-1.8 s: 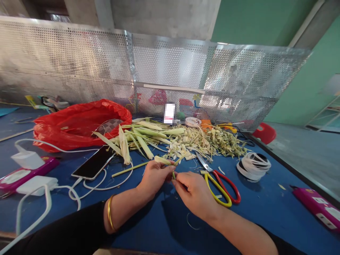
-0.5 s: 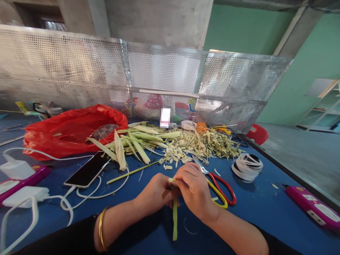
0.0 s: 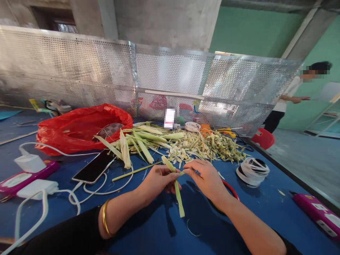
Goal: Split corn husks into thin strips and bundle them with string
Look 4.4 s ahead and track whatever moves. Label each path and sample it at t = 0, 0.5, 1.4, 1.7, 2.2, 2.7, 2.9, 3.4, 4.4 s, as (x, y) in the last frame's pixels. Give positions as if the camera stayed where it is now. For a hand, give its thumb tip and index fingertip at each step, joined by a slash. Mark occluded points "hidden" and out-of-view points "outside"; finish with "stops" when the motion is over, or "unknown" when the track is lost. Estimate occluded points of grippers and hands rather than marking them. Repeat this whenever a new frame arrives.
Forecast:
small bundle of green corn husk strips: (176, 178) (180, 191) (176, 172) (174, 171) (176, 174) (180, 171) (175, 168) (176, 172) (178, 170)
left hand: (182, 173)/(182, 176) (188, 184)/(183, 195) (181, 173)/(186, 174) (183, 171)/(184, 169) (184, 174)/(185, 168) (182, 173)/(182, 168) (176, 168)/(176, 163) (181, 175)/(181, 170) (184, 176)/(184, 174)
right hand: (186, 170)/(183, 171) (185, 169)/(183, 168) (184, 176)/(181, 180) (180, 180)/(174, 179) (180, 180)/(177, 183) (183, 172)/(186, 180) (184, 175)/(180, 172) (184, 175)/(179, 178) (183, 172)/(184, 179)

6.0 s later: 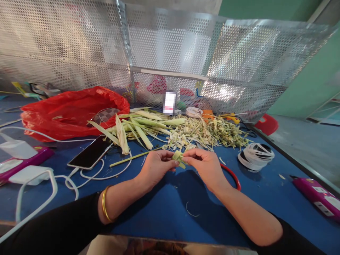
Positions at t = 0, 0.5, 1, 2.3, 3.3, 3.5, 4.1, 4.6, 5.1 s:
small bundle of green corn husk strips: (178, 157) (179, 158) (179, 159) (179, 160) (179, 160) (181, 169) (185, 172) (187, 176) (181, 161)
left hand: (181, 163)/(180, 158) (181, 163)/(181, 158) (178, 162)/(180, 157) (181, 168)/(182, 165) (179, 163)/(177, 159) (181, 170)/(179, 167) (189, 171)/(184, 175) (194, 181)/(188, 188) (185, 164)/(184, 168)
right hand: (182, 158)/(182, 157) (183, 157)/(182, 160) (182, 158)/(185, 159) (182, 161)/(181, 157) (180, 159)/(179, 159) (181, 159)/(182, 165) (182, 154)/(183, 161) (181, 156)/(182, 163) (186, 150)/(185, 157)

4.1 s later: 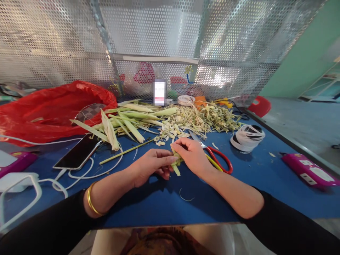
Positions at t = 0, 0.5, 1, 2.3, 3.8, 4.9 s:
small bundle of green corn husk strips: (176, 161) (178, 166) (171, 152) (163, 141) (168, 145) (165, 149)
left hand: (179, 160)/(175, 165) (185, 169)/(180, 177) (175, 154)/(175, 158) (171, 145)/(171, 147) (167, 146)/(166, 139) (172, 148)/(168, 149)
right hand: (172, 145)/(174, 151) (171, 146)/(173, 154) (174, 140)/(175, 147) (166, 152)/(171, 164) (172, 148)/(174, 155) (168, 158)/(175, 167)

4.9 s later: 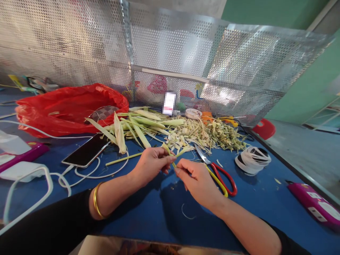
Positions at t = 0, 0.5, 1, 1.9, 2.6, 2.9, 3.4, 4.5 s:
small bundle of green corn husk strips: (173, 159) (175, 166) (179, 181) (177, 168) (177, 170) (177, 169) (171, 150) (169, 152)
left hand: (181, 159)/(176, 159) (180, 159)/(182, 166) (186, 180)/(182, 188) (184, 167)/(185, 170) (184, 170)/(183, 175) (184, 168)/(182, 176) (176, 153)/(176, 147) (172, 155)/(173, 150)
right hand: (175, 168)/(181, 179) (190, 152)/(189, 156) (180, 161)/(181, 166) (181, 156)/(185, 164) (182, 154)/(186, 164) (182, 152)/(186, 162) (169, 163)/(168, 171) (170, 164)/(171, 181)

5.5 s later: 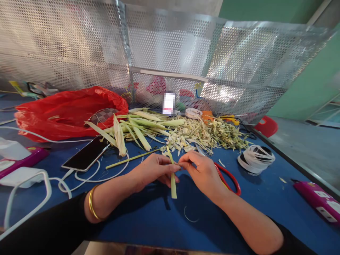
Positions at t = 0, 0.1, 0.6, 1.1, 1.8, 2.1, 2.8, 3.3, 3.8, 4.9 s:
small bundle of green corn husk strips: (173, 169) (171, 168) (172, 170) (172, 156) (172, 160) (172, 157) (173, 154) (171, 156) (168, 147) (167, 159)
left hand: (183, 167)/(180, 172) (180, 167)/(176, 172) (181, 170)/(178, 178) (175, 152)/(178, 159) (176, 161)/(177, 158) (176, 156)/(175, 156) (176, 160)/(173, 151) (173, 161)/(171, 151) (162, 149)/(165, 144) (174, 157)/(172, 162)
right hand: (181, 162)/(180, 166) (180, 163)/(178, 166) (182, 162)/(184, 168) (193, 148)/(188, 148) (177, 167)/(184, 176) (183, 160)/(183, 167) (172, 171)/(175, 181) (170, 174)/(173, 183) (187, 158)/(189, 164) (175, 167)/(178, 175)

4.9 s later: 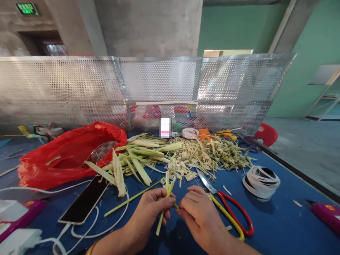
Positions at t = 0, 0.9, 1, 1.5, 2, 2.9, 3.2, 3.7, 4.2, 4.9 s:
small bundle of green corn husk strips: (169, 198) (177, 210) (179, 214) (177, 204) (178, 203) (176, 201) (177, 202) (176, 198) (177, 200) (179, 200)
left hand: (176, 196)/(175, 201) (180, 205)/(185, 209) (183, 209)/(187, 215) (179, 203)/(184, 208) (178, 198)/(183, 206) (175, 201)/(180, 193) (174, 203)/(181, 200) (174, 206)/(182, 201) (182, 210)/(187, 200) (180, 205)/(185, 195)
right hand: (179, 207)/(183, 217) (184, 194)/(182, 201) (182, 196)/(181, 197) (186, 203)/(183, 203) (181, 214)/(174, 211) (174, 222)/(166, 210) (174, 223)/(166, 212) (176, 209)/(173, 208) (181, 202)/(178, 204) (186, 198)/(183, 205)

